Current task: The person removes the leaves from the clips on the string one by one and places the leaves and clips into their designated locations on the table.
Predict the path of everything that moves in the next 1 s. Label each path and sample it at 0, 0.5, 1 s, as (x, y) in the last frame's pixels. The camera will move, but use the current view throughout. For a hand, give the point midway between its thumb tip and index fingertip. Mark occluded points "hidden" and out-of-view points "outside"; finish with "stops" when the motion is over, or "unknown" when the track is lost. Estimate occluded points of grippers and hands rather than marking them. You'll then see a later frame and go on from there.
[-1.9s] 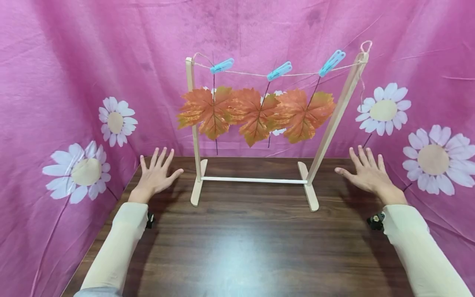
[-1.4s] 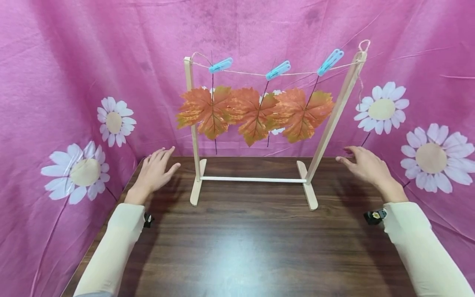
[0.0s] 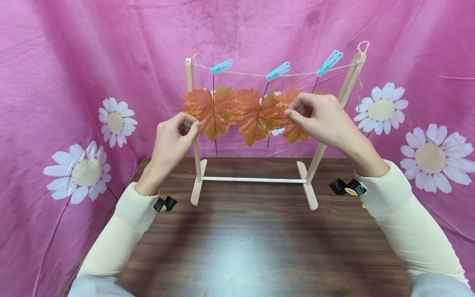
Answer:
left hand: (201, 123) (211, 101) (216, 84)
right hand: (295, 113) (267, 92) (251, 72)

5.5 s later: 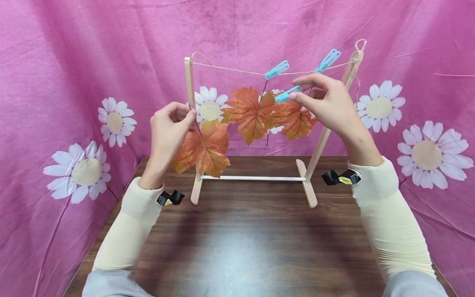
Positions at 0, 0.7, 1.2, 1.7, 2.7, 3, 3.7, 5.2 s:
orange maple leaf: (203, 147) (215, 166) (226, 175) (231, 186) (244, 195) (245, 202) (248, 207) (247, 208)
light blue clothespin: (287, 95) (319, 125) (332, 139) (339, 153) (335, 166) (335, 169) (333, 176) (327, 175)
left hand: (198, 110) (210, 132) (220, 145) (220, 158) (222, 182) (222, 189) (222, 203) (220, 203)
right hand: (298, 88) (330, 122) (343, 138) (351, 153) (345, 166) (344, 170) (343, 178) (339, 175)

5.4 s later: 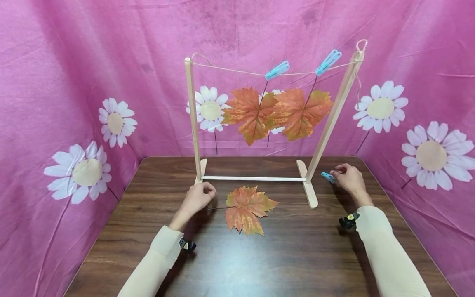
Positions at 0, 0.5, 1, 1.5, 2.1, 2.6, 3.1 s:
left hand: (218, 195) (219, 179) (221, 164) (225, 151) (237, 136) (244, 118) (252, 103)
right hand: (342, 171) (340, 155) (339, 140) (336, 128) (316, 115) (304, 98) (299, 79)

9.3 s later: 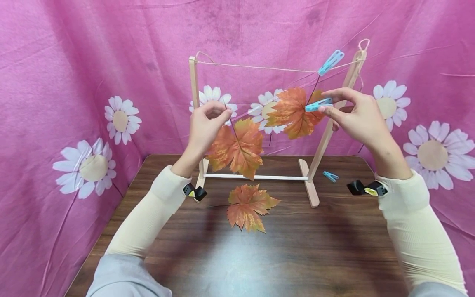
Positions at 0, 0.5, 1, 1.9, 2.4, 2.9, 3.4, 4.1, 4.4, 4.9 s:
orange maple leaf: (237, 147) (235, 153) (242, 157) (242, 175) (243, 183) (245, 188) (246, 196) (246, 202) (248, 203) (249, 205)
light blue clothespin: (318, 105) (324, 116) (330, 128) (336, 148) (337, 157) (333, 167) (332, 175) (327, 181) stops
left hand: (234, 111) (228, 118) (225, 128) (223, 151) (223, 162) (222, 170) (223, 179) (221, 189) (220, 192) (222, 198)
right hand: (327, 101) (333, 113) (340, 127) (346, 149) (346, 158) (341, 167) (340, 176) (335, 182) stops

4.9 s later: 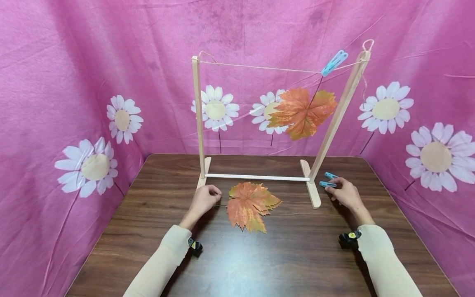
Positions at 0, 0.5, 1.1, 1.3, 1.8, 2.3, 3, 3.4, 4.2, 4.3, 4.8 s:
left hand: (224, 198) (225, 200) (223, 193) (221, 189) (218, 181) (221, 171) (230, 154) (239, 145) (258, 127) (261, 124) (282, 108)
right hand: (336, 187) (336, 187) (336, 186) (338, 185) (337, 175) (339, 160) (336, 145) (333, 136) (337, 115) (339, 112) (347, 93)

